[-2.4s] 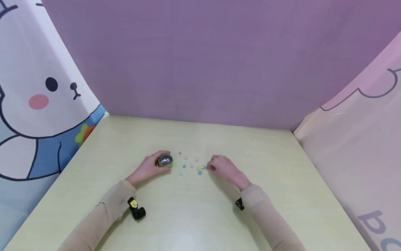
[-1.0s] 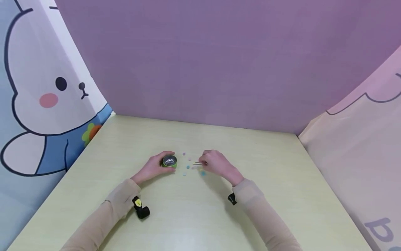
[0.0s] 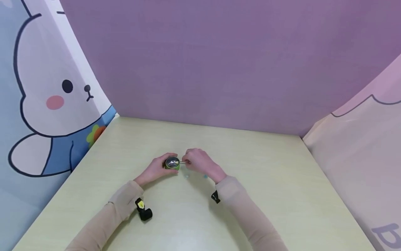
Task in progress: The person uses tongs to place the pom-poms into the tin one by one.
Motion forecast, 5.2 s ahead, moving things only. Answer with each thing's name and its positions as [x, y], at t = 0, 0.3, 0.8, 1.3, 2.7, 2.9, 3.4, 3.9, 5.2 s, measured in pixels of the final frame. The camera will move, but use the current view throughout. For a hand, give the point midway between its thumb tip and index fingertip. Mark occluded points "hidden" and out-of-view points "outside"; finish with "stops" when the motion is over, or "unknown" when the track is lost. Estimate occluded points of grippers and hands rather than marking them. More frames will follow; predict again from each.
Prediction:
metal tweezers: [184, 162] [182, 163] [181, 164] [185, 162] [209, 163] [208, 164] [208, 164] [207, 164] [198, 161]
large pink pom-pom: [204, 163] [204, 163] [204, 163] [204, 163] [204, 163] [204, 163] [204, 163] [202, 164] [193, 162]
right hand: [186, 164] [184, 165] [183, 166] [189, 164] [211, 167] [211, 167] [209, 167] [211, 167] [202, 165]

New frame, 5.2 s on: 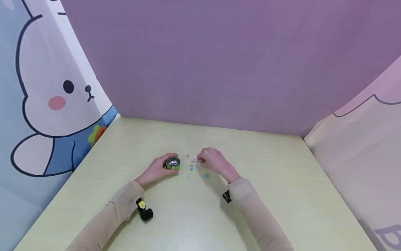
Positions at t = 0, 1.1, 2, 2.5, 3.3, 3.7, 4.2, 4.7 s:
metal tweezers: [199, 160] [186, 157] [182, 160] [182, 161] [187, 159] [194, 158] [201, 160] [205, 163]
large pink pom-pom: [194, 161] [180, 158] [175, 161] [174, 163] hidden hidden hidden hidden
right hand: [202, 164] [190, 160] [185, 163] [185, 164] [192, 161] [199, 159] [205, 164] [209, 167]

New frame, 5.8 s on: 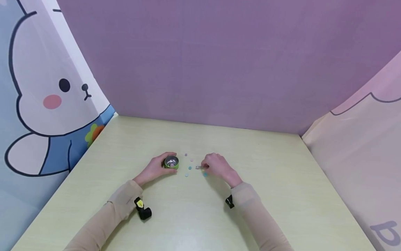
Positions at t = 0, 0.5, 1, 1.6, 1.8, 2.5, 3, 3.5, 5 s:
metal tweezers: [202, 167] [201, 166] [196, 163] [188, 161] [185, 160] [180, 161] [180, 161] [182, 160] [201, 166]
small pink pom-pom: [197, 168] [196, 167] [190, 163] [182, 161] [178, 161] [173, 162] [173, 163] hidden hidden
right hand: [204, 170] [208, 167] [202, 163] [193, 162] [190, 162] [184, 163] [184, 163] [187, 162] [207, 167]

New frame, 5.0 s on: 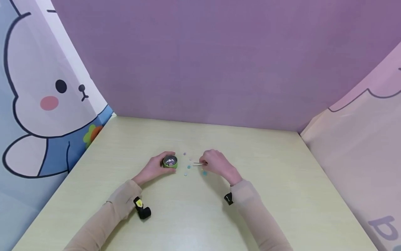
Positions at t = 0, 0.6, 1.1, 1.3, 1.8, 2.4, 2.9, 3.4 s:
metal tweezers: [200, 164] [206, 168] [207, 168] [207, 168] [206, 167] [199, 165] [190, 162] [180, 163]
yellow pom-pom: [202, 169] [202, 169] [202, 169] [202, 169] [201, 168] [194, 165] [184, 163] [174, 164]
right hand: [206, 164] [211, 169] [211, 171] [212, 171] [212, 169] [207, 164] [198, 162] [187, 163]

